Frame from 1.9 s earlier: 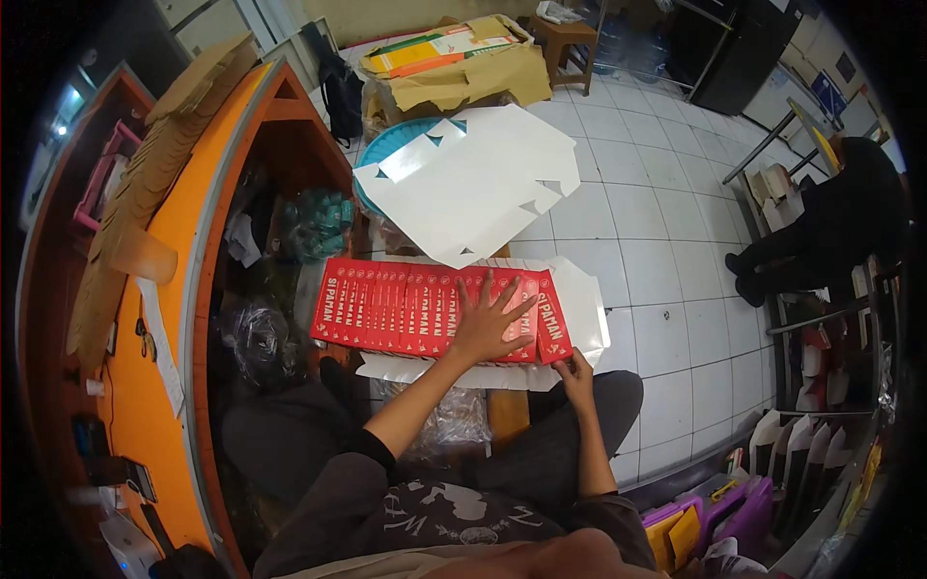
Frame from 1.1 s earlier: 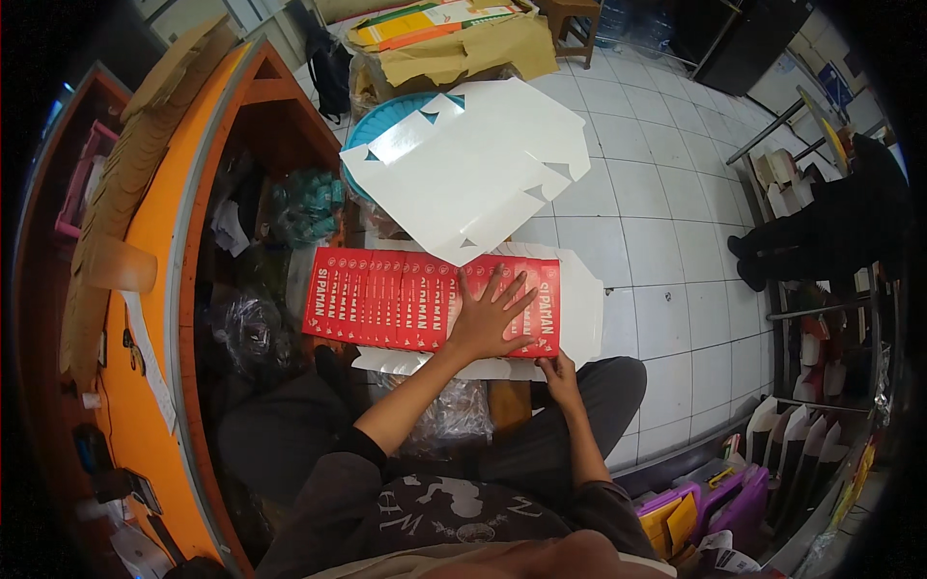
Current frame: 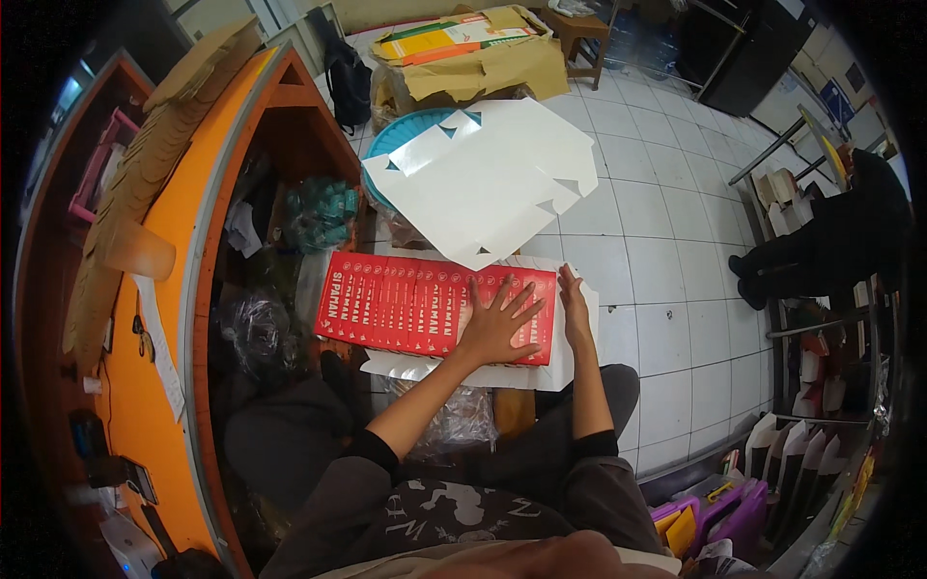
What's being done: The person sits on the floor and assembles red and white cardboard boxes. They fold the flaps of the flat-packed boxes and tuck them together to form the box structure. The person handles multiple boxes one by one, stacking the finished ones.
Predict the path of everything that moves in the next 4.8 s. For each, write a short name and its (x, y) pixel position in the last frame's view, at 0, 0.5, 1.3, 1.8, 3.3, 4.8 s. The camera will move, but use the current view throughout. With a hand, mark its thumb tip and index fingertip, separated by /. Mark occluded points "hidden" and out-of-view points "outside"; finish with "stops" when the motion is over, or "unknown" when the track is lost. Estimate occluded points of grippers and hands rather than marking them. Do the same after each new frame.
red and white cardboard box: (481, 179) (481, 179) (486, 175) (578, 223) (464, 308) (385, 371)
left hand: (538, 347)/(543, 300) (541, 347)/(544, 299) (495, 301)/(487, 275) (405, 265)/(455, 260) (391, 383)/(380, 353) (339, 368)/(348, 346)
right hand: (582, 276)/(563, 269) (555, 333)/(543, 335) (532, 224)/(537, 218) (658, 311)/(663, 276) (522, 372)/(530, 342) (451, 448)/(440, 443)

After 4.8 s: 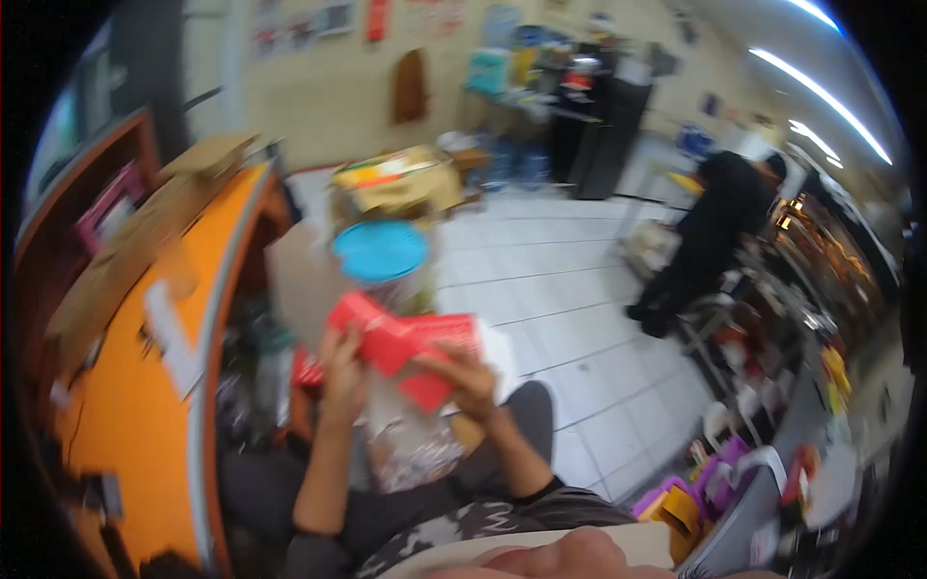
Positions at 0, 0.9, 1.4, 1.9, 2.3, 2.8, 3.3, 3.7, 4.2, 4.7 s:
red and white cardboard box: (377, 340) (356, 341) (380, 342) (385, 344) (404, 353) (413, 348) (463, 351) (461, 391) (471, 409) (473, 407)
left hand: (351, 325)/(355, 315) (353, 322)/(361, 306) (355, 326)/(365, 319) (371, 334)/(384, 329) (328, 320)/(369, 321) (411, 349)/(410, 360) (458, 416)/(463, 376) (480, 409)/(483, 401) (481, 429)/(489, 422) (477, 424)/(487, 396)
right hand: (431, 382)/(424, 356) (463, 389)/(438, 380) (418, 439)/(397, 371) (402, 390)/(404, 348) (429, 381)/(422, 365) (439, 376)/(439, 379) (507, 319)/(504, 326) (497, 357)/(485, 345) (503, 395)/(517, 383) (504, 396)/(514, 389)

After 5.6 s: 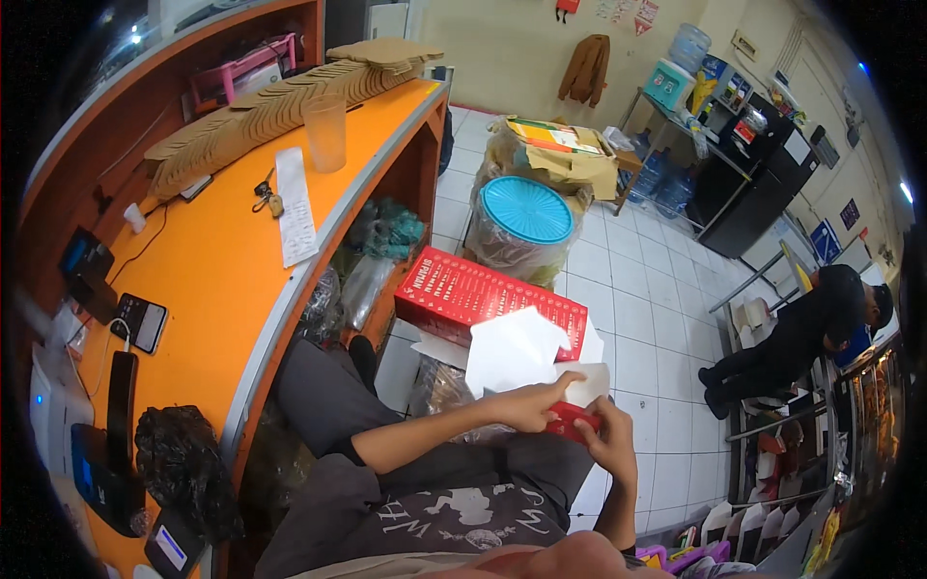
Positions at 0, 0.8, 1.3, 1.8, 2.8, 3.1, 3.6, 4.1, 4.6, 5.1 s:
red and white cardboard box: (550, 388) (570, 344) (592, 342) (601, 343) (610, 363) (590, 359) (584, 356) (580, 357) stops
left hand: (558, 418)/(584, 381) (554, 347)/(557, 301) (558, 362)/(559, 339) (551, 389)/(558, 369) (571, 347)/(574, 323) unknown
right hand: (582, 420)/(590, 414) (592, 361)/(608, 390) (583, 383)/(601, 411) (577, 385)/(593, 411) (611, 388)/(610, 388) (585, 390)/(585, 387) (571, 386)/(576, 383) (564, 386)/(570, 384) (557, 379)/(563, 376) (556, 381)/(560, 373)

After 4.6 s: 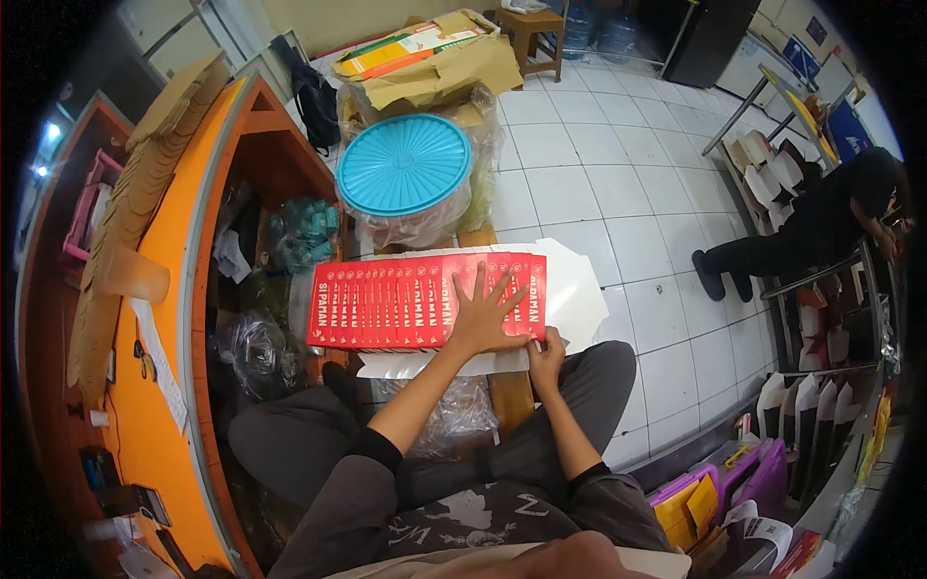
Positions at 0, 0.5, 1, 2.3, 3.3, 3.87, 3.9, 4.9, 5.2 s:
right hand: (530, 338)/(536, 331) (527, 344)/(529, 332) (523, 347)/(532, 324) (535, 346)/(539, 333) (549, 341)/(550, 335) (540, 341)/(538, 337) (540, 342)/(538, 337) (534, 348)/(531, 338) (529, 350)/(527, 340)

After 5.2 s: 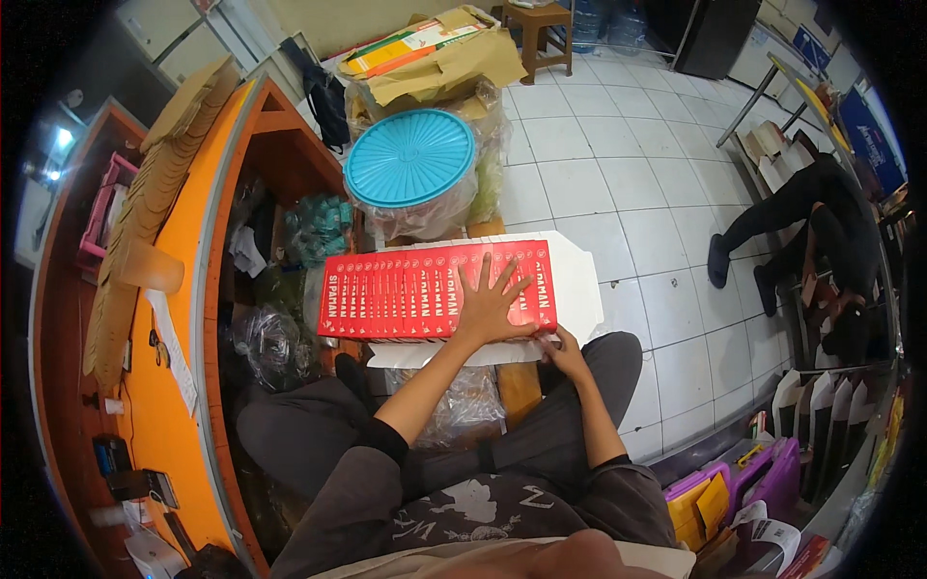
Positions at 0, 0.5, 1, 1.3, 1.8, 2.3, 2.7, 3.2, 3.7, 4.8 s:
row of nested red boxes: (435, 292) (435, 292) (435, 292) (435, 292) (435, 292) (435, 292) (435, 292) (435, 292) (435, 292) (448, 306)
plastic tub with blue lid: (411, 172) (411, 172) (411, 172) (411, 172) (399, 171) (290, 188) (286, 215) (274, 211) (282, 216) (282, 216)
right hand: (539, 341)/(537, 332) (539, 334)/(538, 324) (581, 322)/(586, 303) (592, 254)/(583, 251) (465, 158)/(475, 159) (339, 173)/(345, 163) (385, 206)/(384, 204) (442, 114)/(442, 111) (520, 149)/(522, 135) (567, 264)/(579, 245)

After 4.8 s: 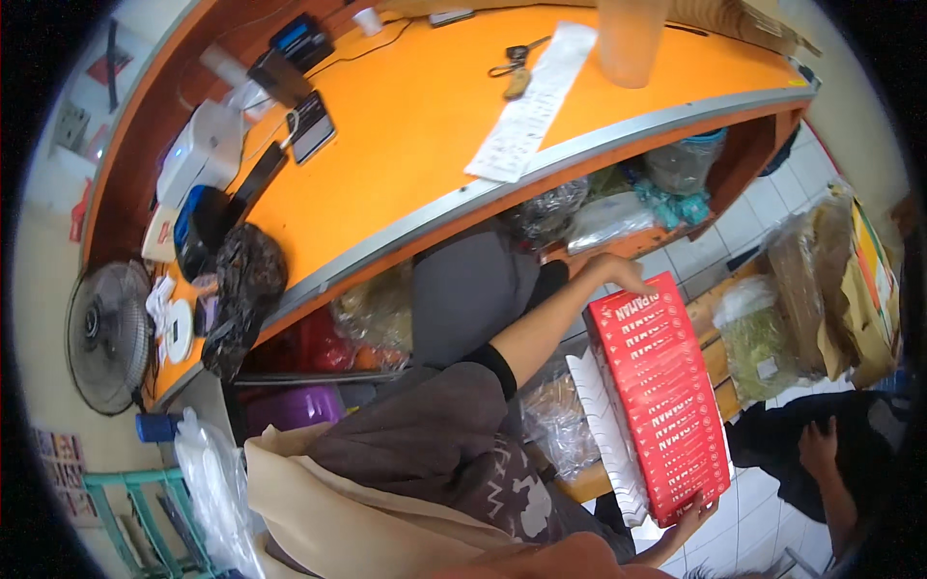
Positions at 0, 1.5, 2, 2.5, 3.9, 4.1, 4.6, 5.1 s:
torn brown paper pack of flat boxes: (863, 282) (863, 282) (863, 282) (863, 282) (865, 292) (862, 302) (817, 361) (742, 346)
left hand: (657, 298)/(641, 282) (449, 351)/(440, 313) (441, 339)/(442, 307) (446, 274)/(441, 274) (839, 200)/(835, 198) (833, 195)/(827, 200) (813, 237)/(805, 244) (729, 265)/(727, 255)
right hand: (704, 489)/(718, 490) (575, 461)/(579, 449) (564, 467)/(573, 452) (568, 479)/(578, 464) (894, 367)/(890, 373) (888, 399)/(879, 410) (843, 463)/(831, 481) (763, 410)/(764, 427)

